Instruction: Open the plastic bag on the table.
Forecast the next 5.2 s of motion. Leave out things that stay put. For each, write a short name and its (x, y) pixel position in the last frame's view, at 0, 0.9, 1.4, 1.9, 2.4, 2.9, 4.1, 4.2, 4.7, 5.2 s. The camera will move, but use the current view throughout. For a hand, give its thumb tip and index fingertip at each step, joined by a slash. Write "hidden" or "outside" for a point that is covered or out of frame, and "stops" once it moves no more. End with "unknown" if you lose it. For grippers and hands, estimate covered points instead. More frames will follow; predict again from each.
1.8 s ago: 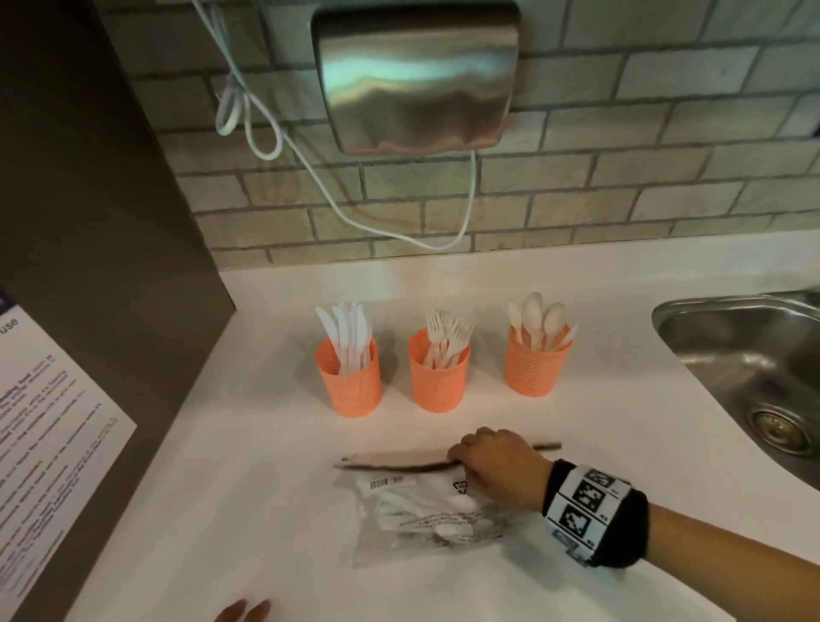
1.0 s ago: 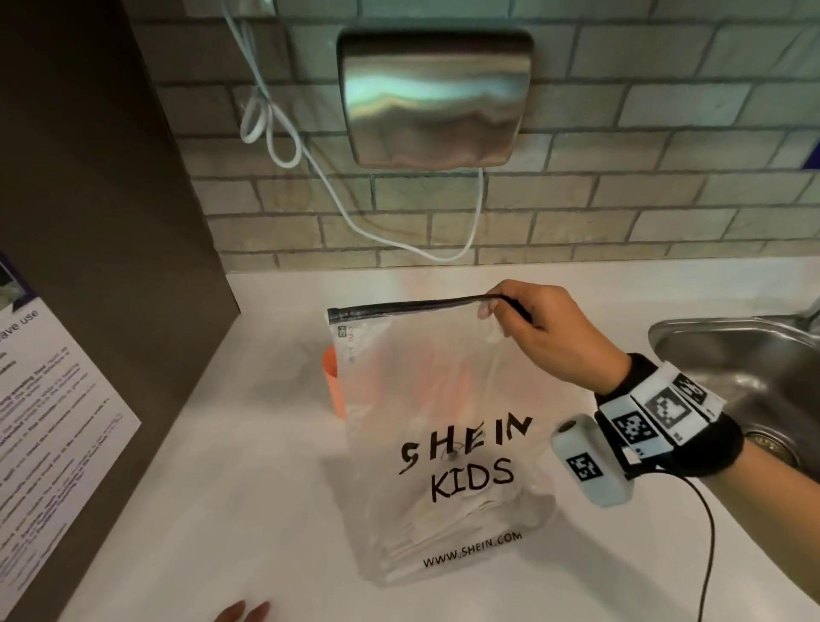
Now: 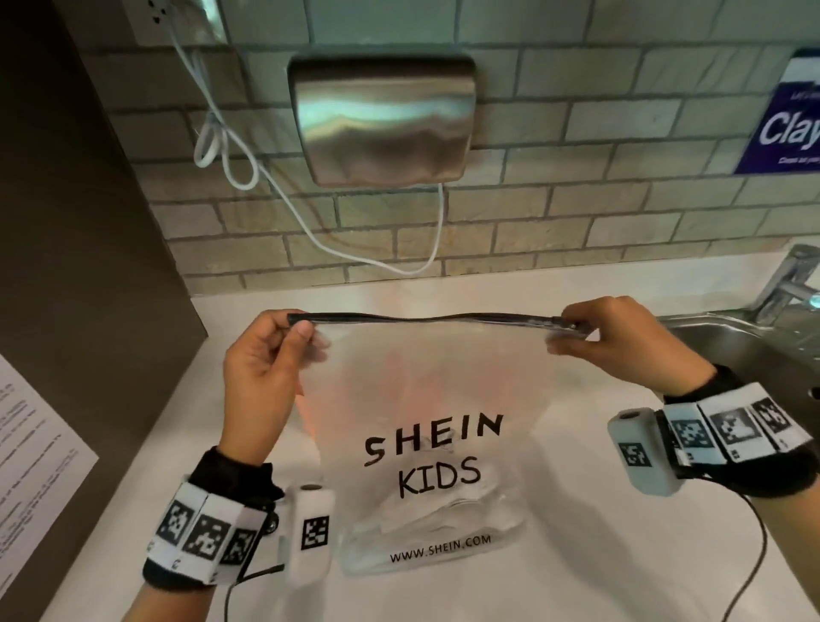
clear plastic zip bag: (429, 442) (399, 437) (436, 445) (421, 467) (445, 489) (446, 518) (444, 529) (440, 528) (431, 544) (432, 544)
left hand: (305, 324)/(316, 329) (540, 343)/(526, 337) (366, 333)/(364, 330) (360, 366)/(354, 360) (372, 396)/(373, 384) (376, 470)/(358, 447) (400, 538)/(382, 553) (391, 524)/(387, 547) (372, 509)/(363, 505) (352, 485)/(376, 504)
right hand: (544, 348)/(562, 353) (555, 343)/(549, 338) (598, 332)/(585, 331) (564, 373)/(566, 366) (528, 447)/(542, 409) (525, 445)/(521, 432) (525, 454)/(515, 444) (503, 458)/(518, 459) (483, 539)/(479, 538) (505, 465)/(492, 477)

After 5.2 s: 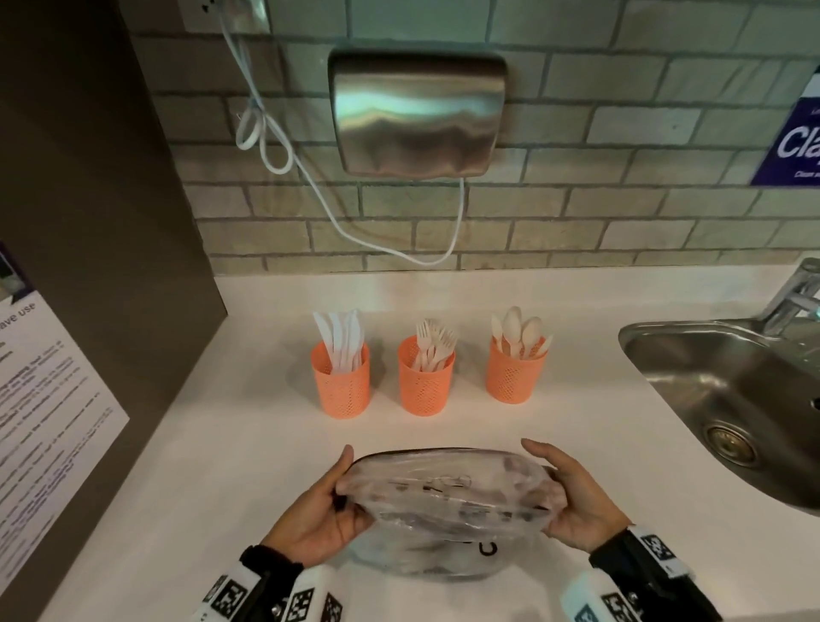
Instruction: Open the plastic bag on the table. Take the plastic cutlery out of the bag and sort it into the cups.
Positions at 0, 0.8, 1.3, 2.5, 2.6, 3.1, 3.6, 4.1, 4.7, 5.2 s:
clear plastic zip bag: (446, 510) (439, 513) (449, 513) (445, 480) (440, 481) (443, 499) (435, 485) (427, 489) (418, 499) (431, 495)
left hand: (373, 452)/(393, 473) (415, 513)/(427, 496) (439, 556)/(421, 515) (378, 488)/(387, 453) (379, 490)/(382, 466) (396, 497)/(402, 458) (394, 487)/(409, 429) (411, 534)/(415, 481) (328, 543)/(341, 487) (348, 553)/(344, 527)
right hand: (518, 442)/(503, 454) (461, 518)/(441, 498) (515, 491)/(499, 472) (546, 492)/(511, 464) (517, 525)/(490, 476) (533, 578)/(522, 571) (459, 522)/(463, 443) (448, 490)/(439, 460) (424, 521)/(419, 458) (416, 518)/(426, 473)

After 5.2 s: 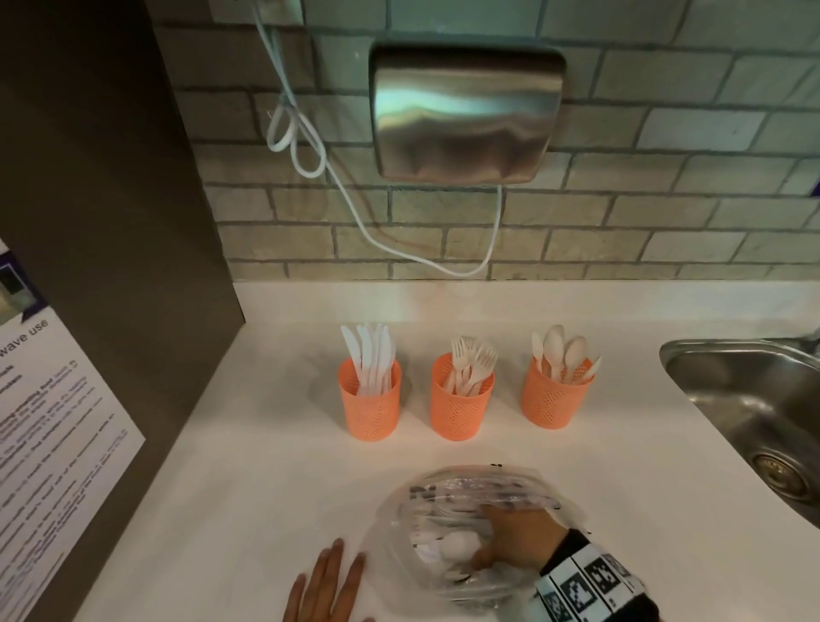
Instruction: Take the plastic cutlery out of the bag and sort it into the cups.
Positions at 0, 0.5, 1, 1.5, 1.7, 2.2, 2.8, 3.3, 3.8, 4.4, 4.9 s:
bunch of white plastic cutlery: (455, 545) (453, 538) (459, 539) (460, 534) (462, 531) (450, 530) (453, 530) (457, 538) (471, 533) (511, 441) (715, 498)
left hand: (381, 599)/(373, 565) (378, 592)/(370, 558) (378, 597)/(374, 541) (378, 597)/(374, 535) (375, 596)/(368, 528) (377, 594)/(370, 550) (375, 566)/(370, 532) (401, 527)/(402, 461) (388, 547)/(393, 483) (413, 532)/(411, 469) outside/(347, 604)
right hand: (457, 563)/(463, 508) (459, 554)/(458, 513) (458, 551)/(450, 510) (471, 552)/(468, 536) (473, 543)/(460, 528) (456, 549)/(462, 558) (471, 553)/(458, 537) (454, 558)/(440, 499) (458, 557)/(445, 518) (471, 449)/(482, 432) (640, 477)/(682, 475)

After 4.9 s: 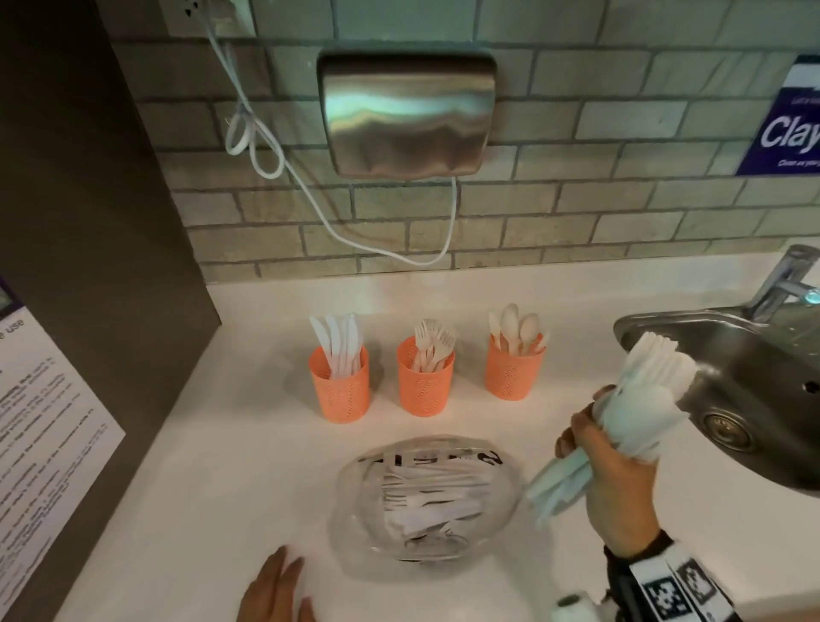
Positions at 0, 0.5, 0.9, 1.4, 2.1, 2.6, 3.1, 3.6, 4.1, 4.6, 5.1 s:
bunch of white plastic cutlery: (618, 426) (605, 517) (605, 530) (605, 500) (612, 527) (617, 546) (567, 496) (485, 509) (479, 502) (465, 524) (496, 540)
few white plastic knives: hidden hidden hidden hidden hidden hidden (540, 434) (446, 447) (384, 427) (407, 439) (365, 470)
left hand: (311, 583)/(322, 561) (316, 604)/(324, 562) (316, 605)/(322, 561) (315, 594)/(322, 558) unknown
right hand: (568, 421)/(592, 411) (556, 500)/(595, 478) (563, 503)/(575, 492) (566, 467)/(575, 466) unknown

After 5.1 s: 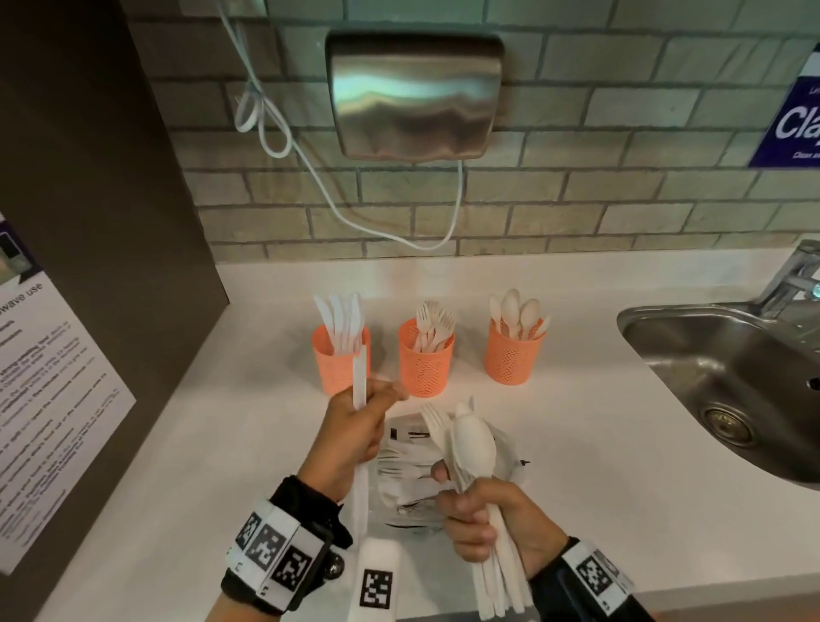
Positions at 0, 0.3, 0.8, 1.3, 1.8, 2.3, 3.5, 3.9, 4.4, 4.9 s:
bunch of white plastic cutlery: (482, 503) (495, 511) (491, 508) (490, 500) (460, 458) (465, 447) hidden (479, 457) (496, 442) (504, 429)
few white plastic knives: (360, 436) (392, 441) (406, 433) (415, 429) (340, 382) (368, 433) (412, 402) (362, 411) (306, 271) (347, 322)
few white plastic forks: hidden hidden hidden hidden hidden hidden hidden (452, 404) (468, 384) (472, 377)
left hand: (397, 386)/(404, 396) (428, 408)/(454, 406) (440, 378)/(437, 395) (441, 367)/(457, 393) (318, 333)/(340, 335) (427, 434)/(413, 415) (446, 402)/(442, 424) (383, 351)/(372, 395) (302, 228)/(321, 269) (355, 302)/(349, 293)
right hand: (447, 509)/(433, 477) (466, 515)/(438, 492) (468, 501)/(438, 482) (460, 489)/(433, 470) (455, 487)/(442, 441) (500, 498)/(481, 417) unknown

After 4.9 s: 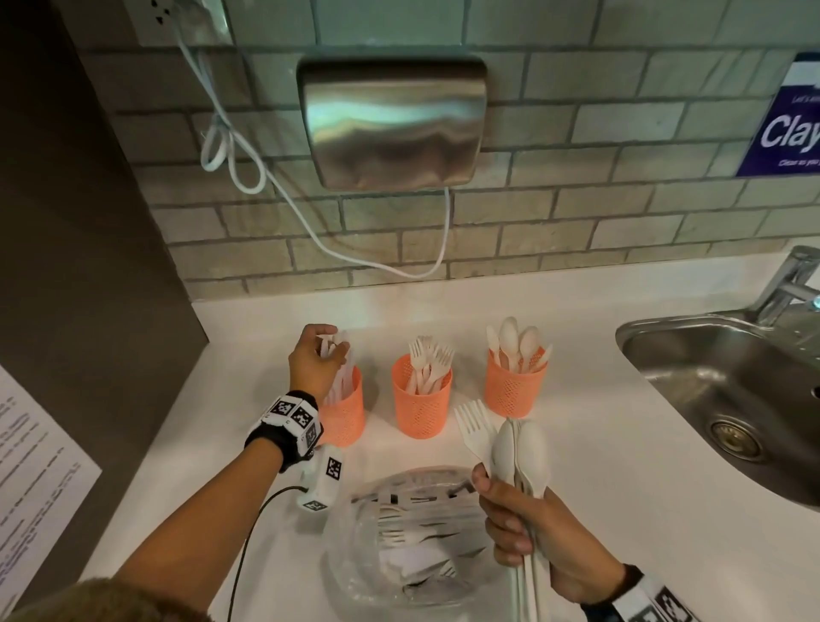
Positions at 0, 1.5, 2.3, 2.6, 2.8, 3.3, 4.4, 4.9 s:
bunch of white plastic cutlery: (519, 500) (483, 527) (476, 517) (466, 521) (470, 525) (487, 511) (525, 536) (578, 511)
few white plastic forks: (479, 439) (377, 435) (421, 495) (419, 492) (412, 492) (420, 501) (392, 376) (402, 333)
left hand: (343, 343)/(336, 333) (365, 413)/(379, 395) (470, 495)/(470, 491) (443, 491)/(459, 492) (435, 480)/(452, 479) (421, 465)/(446, 484) (411, 346)/(413, 395) (434, 340)/(410, 335)
right hand: (473, 479)/(494, 500) (445, 524)/(433, 446) (449, 498)/(437, 461) (436, 517)/(446, 442) (448, 502)/(445, 447) (466, 486)/(442, 473) (481, 504)/(504, 543) (531, 471)/(568, 514)

